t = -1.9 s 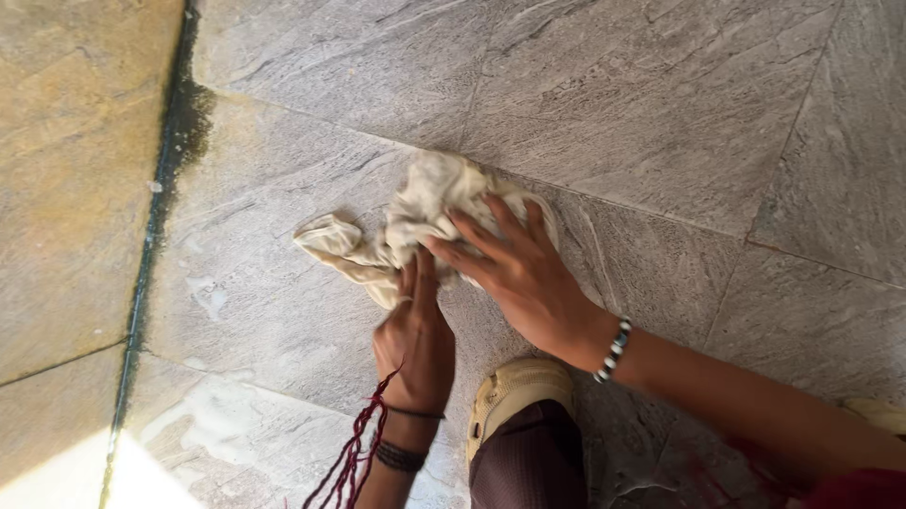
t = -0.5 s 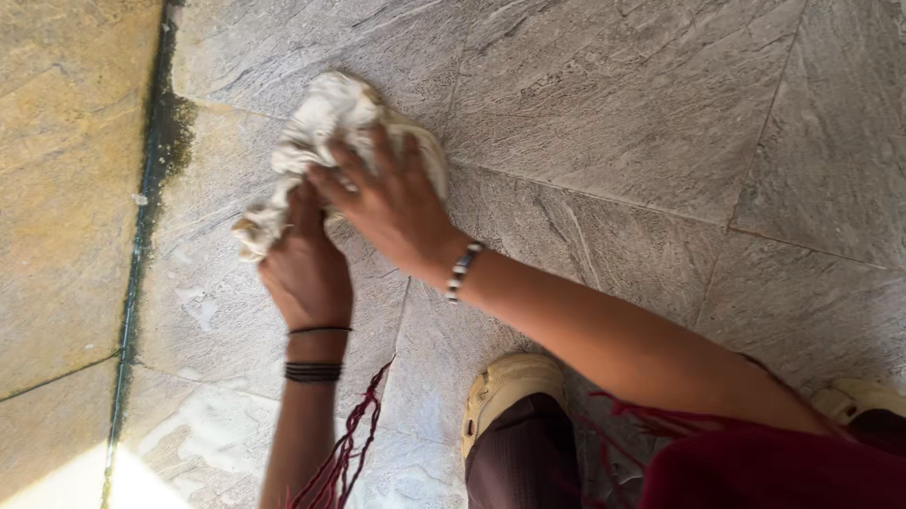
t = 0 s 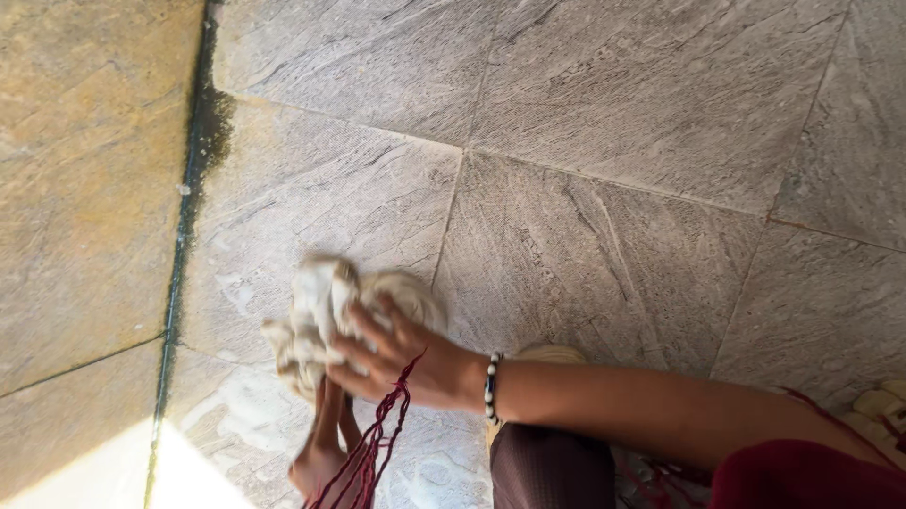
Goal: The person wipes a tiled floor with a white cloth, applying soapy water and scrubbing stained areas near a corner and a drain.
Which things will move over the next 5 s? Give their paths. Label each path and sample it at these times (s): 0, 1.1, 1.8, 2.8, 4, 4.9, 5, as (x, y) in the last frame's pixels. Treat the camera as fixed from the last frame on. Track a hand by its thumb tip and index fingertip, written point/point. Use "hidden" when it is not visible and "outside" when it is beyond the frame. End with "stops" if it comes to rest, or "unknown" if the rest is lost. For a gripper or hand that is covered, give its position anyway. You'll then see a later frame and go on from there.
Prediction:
white cleaning cloth: (337, 325) (280, 84) (199, 342) (227, 13) (242, 403) (273, 132) (272, 134)
left hand: (323, 381)/(309, 359) (266, 136)/(264, 83) (243, 399)/(214, 383) (240, 73)/(235, 1) (281, 422)/(253, 404) (290, 187)/(279, 128) (288, 187)/(276, 132)
right hand: (369, 365)/(329, 361) (337, 129)/(288, 89) (246, 391)/(220, 389) (317, 47)/(254, 1) (307, 439)/(252, 423) (355, 151)/(295, 122) (355, 148)/(290, 120)

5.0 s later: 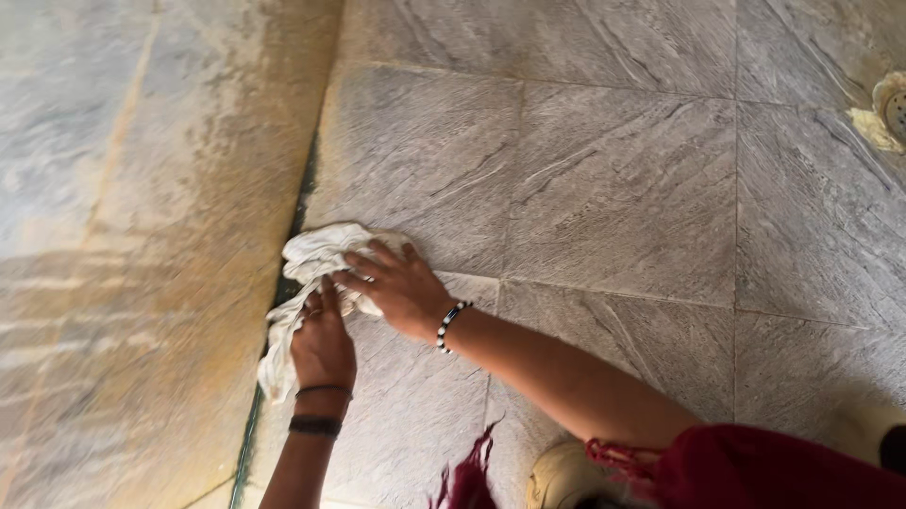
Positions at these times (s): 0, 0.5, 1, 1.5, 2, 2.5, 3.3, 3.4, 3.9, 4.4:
white cleaning cloth: (319, 280) (294, 262) (305, 308) (300, 305) (308, 318) (341, 344) (352, 361) (344, 356) (290, 319) outside
left hand: (325, 322)/(321, 277) (319, 294)/(305, 257) (345, 349)/(317, 324) (343, 333)/(314, 308) (354, 341)/(327, 323) (388, 369)/(356, 345) (407, 395)/(377, 366) (394, 386)/(366, 359) (340, 342)/(307, 321) outside
right hand: (386, 289)/(335, 269) (364, 269)/(315, 252) (370, 320)/(320, 315) (355, 299)/(305, 303) (375, 311)/(318, 318) (413, 329)/(342, 321) (422, 343)/(364, 346) (404, 340)/(352, 340) (323, 310)/(276, 309) outside

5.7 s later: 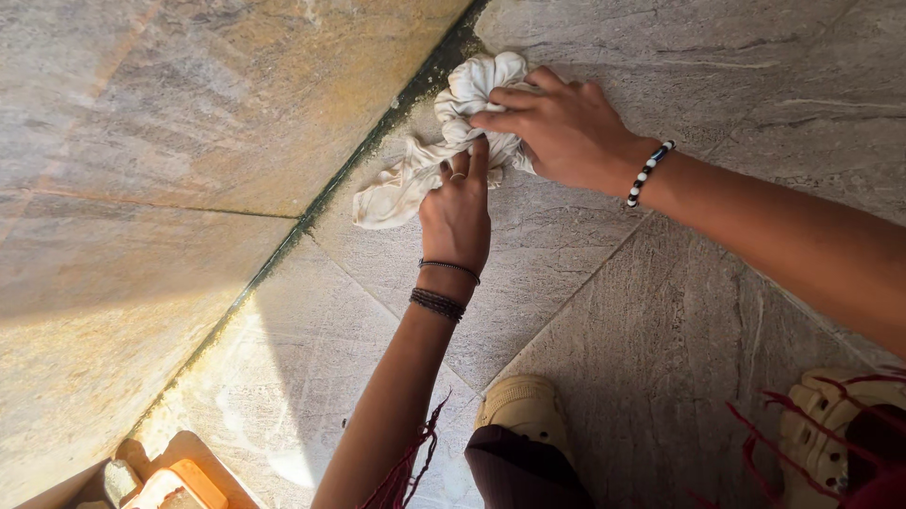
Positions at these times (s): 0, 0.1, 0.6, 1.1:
white cleaning cloth: (453, 134) (459, 152) (364, 344) (332, 249)
left hand: (464, 190)/(474, 140) (465, 218)/(476, 166) (378, 414)/(360, 369) (340, 304)/(332, 259)
right hand: (536, 142)/(476, 120) (536, 170)/(477, 149) (388, 381)/(346, 355) (364, 269)/(322, 246)

